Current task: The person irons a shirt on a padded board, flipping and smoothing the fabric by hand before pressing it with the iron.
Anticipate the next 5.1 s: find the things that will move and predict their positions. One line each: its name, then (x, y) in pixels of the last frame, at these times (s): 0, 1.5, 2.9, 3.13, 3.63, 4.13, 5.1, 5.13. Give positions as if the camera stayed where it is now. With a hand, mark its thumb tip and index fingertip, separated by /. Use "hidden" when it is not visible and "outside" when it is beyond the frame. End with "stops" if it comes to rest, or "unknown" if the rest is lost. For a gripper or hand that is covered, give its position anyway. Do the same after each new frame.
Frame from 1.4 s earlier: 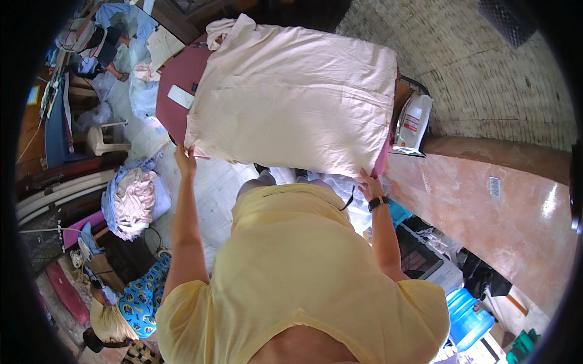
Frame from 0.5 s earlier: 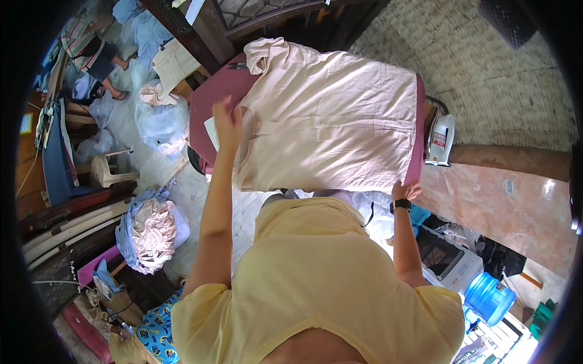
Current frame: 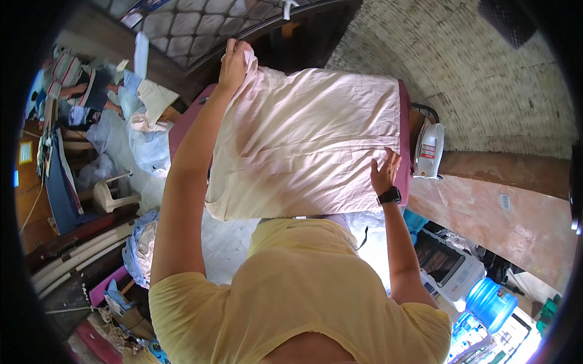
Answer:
pale pink shirt: (310, 141) (302, 142) (295, 145) (296, 145) (297, 146) (315, 153) (325, 141) (325, 140)
left hand: (247, 57)/(248, 48) (219, 82)/(216, 76) (214, 163)/(208, 164) (212, 176)/(206, 173) (248, 171)/(244, 160) (375, 141)/(384, 141) (380, 166)/(387, 160) (383, 160)/(390, 154)
right hand: (373, 160)/(385, 147) (390, 76)/(388, 74) (383, 177)/(392, 173) (380, 188)/(393, 189) (384, 204)/(394, 206) (372, 206)/(374, 206) (429, 139)/(439, 142) (429, 134)/(438, 138)

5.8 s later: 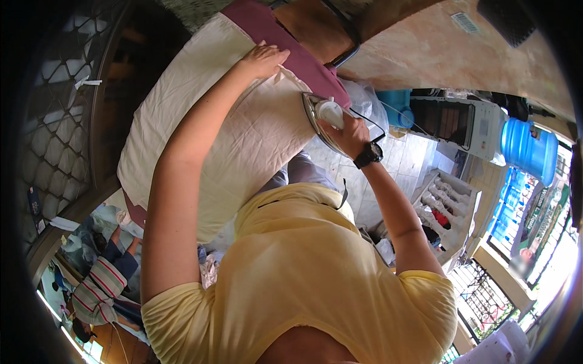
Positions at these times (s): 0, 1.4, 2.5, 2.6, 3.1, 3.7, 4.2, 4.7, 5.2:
pale pink shirt: (232, 123) (211, 136) (211, 136) (211, 136) (211, 136) (211, 136) (209, 143) stops
white clothes iron: (330, 122) (268, 66) (269, 66) (266, 68) (253, 80) (253, 89) (252, 89) (254, 88) (232, 108)
left hand: (278, 66)/(278, 61) (210, 160)/(202, 156) (267, 107)/(264, 93) (268, 106)/(266, 91) (293, 119)/(271, 98) (181, 209)/(173, 214) (172, 199)/(169, 204) (160, 197)/(162, 205) (159, 199)/(161, 206)
right hand: (321, 124)/(336, 113) (274, 75)/(272, 58) (274, 73)/(269, 58) unknown

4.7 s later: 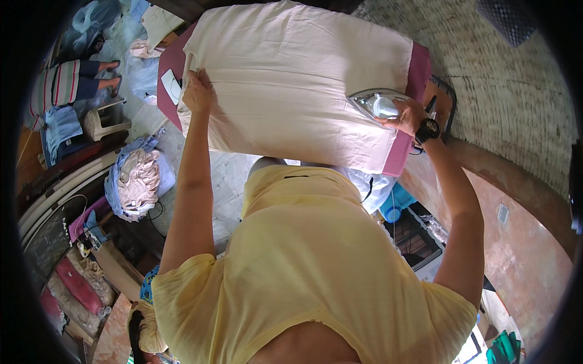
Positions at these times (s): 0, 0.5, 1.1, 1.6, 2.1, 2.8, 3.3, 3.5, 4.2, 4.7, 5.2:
pale pink shirt: (296, 86) (294, 86) (293, 67) (297, 81) (299, 80) (297, 72) (295, 73) (296, 69) (294, 82) stops
white clothes iron: (381, 106) (357, 98) (305, 90) (355, 108) (354, 116) (301, 111) (330, 109) (313, 108) (366, 117) (393, 106) (395, 106)
left hand: (205, 71)/(197, 78) (203, 71)/(195, 78) (204, 71)/(198, 78) (204, 70)/(197, 78) (201, 72)/(193, 80) (204, 70)/(197, 79) (203, 71)/(196, 80) (202, 71)/(196, 81) (273, 93)/(270, 81) (359, 114)/(362, 110) (366, 111)/(365, 98)
right hand: (379, 121)/(390, 106) (353, 111)/(367, 98) (296, 104)/(312, 91) (362, 110)/(365, 110) (349, 100)/(362, 111) (318, 93)/(311, 99) (352, 98)/(344, 106) (333, 98)/(328, 106) (378, 97)/(367, 107) (410, 95)/(405, 110) (412, 95)/(406, 110)

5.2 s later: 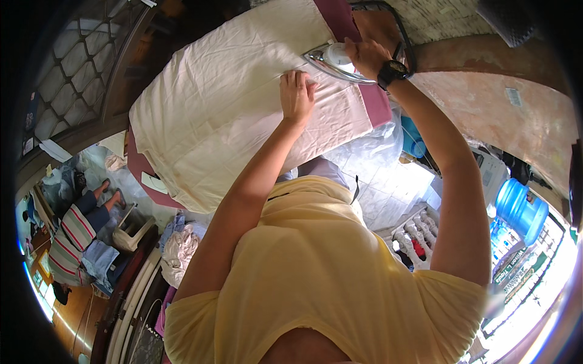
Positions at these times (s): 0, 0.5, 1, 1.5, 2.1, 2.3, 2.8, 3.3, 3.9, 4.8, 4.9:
pale pink shirt: (246, 105) (246, 105) (246, 105) (246, 105) (246, 105) (246, 105) (244, 109) (246, 106) (220, 84) (246, 120) (249, 119)
white clothes iron: (338, 62) (343, 90) (336, 90) (319, 90) (320, 90) (311, 76) (309, 77) (329, 73) (193, 143) (186, 137) (194, 141)
left hand: (317, 84)/(307, 74) (314, 86)/(304, 66) (311, 91)/(297, 60) (216, 119)/(205, 113) (179, 170)/(172, 169) (184, 169)/(173, 172) (173, 155)/(168, 163) (168, 156)/(167, 162) (167, 156)/(167, 163) (178, 168)/(176, 171) (178, 168)/(176, 171)
right hand: (344, 40)/(353, 57) (333, 74)/(348, 82) (322, 76)/(344, 81) (305, 79)/(326, 88) (305, 71)/(325, 79) (289, 59)/(315, 64) (309, 89)/(318, 71) (333, 89)/(340, 72) (190, 154)/(191, 131) (177, 149)/(181, 128) (191, 152)/(190, 132)

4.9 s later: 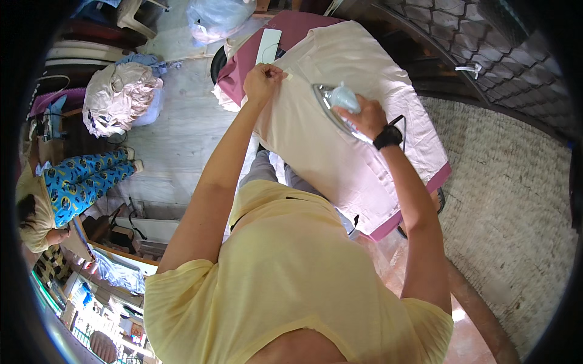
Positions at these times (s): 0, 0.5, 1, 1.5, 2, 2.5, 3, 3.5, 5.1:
pale pink shirt: (332, 132) (330, 142) (363, 114) (350, 121) (350, 121) (350, 121) (350, 121) (350, 121) (373, 130)
white clothes iron: (344, 107) (315, 102) (332, 104) (381, 166) (394, 189) (391, 197) (417, 221) (415, 217) (418, 227)
left hand: (286, 76)/(280, 72) (272, 76)/(278, 70) (273, 76)/(277, 70) (331, 108)/(339, 89) (350, 139)/(365, 123) (360, 169)/(375, 160) (382, 172)/(393, 173) (397, 190)/(405, 196) (391, 27)/(397, 22)
right hand: (336, 108)/(347, 99) (303, 103)/(321, 93) (322, 95)/(339, 93) (377, 169)/(389, 165) (406, 179)/(402, 191) (406, 189)/(399, 203) (435, 211)/(432, 217) (429, 212)/(427, 219) (462, 158)/(463, 163)

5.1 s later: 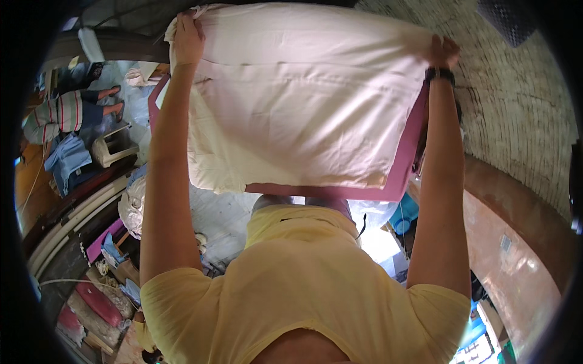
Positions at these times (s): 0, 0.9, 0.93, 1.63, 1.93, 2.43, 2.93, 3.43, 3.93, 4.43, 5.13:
pale pink shirt: (301, 96) (299, 101) (298, 102) (303, 101) (313, 94) (323, 118) (301, 104) (301, 110) stops
white clothes iron: (423, 150) (423, 150) (423, 150) (423, 150) (423, 150) (423, 150) (423, 150) (423, 150) (423, 150) (439, 148) (392, 186)
left hand: (201, 19)/(196, 13) (198, 143)/(188, 142) (196, 142)/(189, 142) (245, 126)/(236, 115) (390, 116)/(409, 123) (404, 114)/(414, 114) (360, 184)/(375, 173) (324, 189)/(334, 179) (357, 190)/(371, 178) (355, 207)/(379, 196) (313, 191)/(321, 182)
right hand: (434, 35)/(443, 39) (379, 175)/(382, 176) (380, 174)/(382, 177) (377, 183)/(381, 186) (370, 186)/(376, 185) (383, 194)/(386, 191) (386, 136)/(394, 127) (366, 172)/(381, 153) (385, 186)/(394, 176) (451, 130)/(449, 139) (391, 181)/(405, 180)

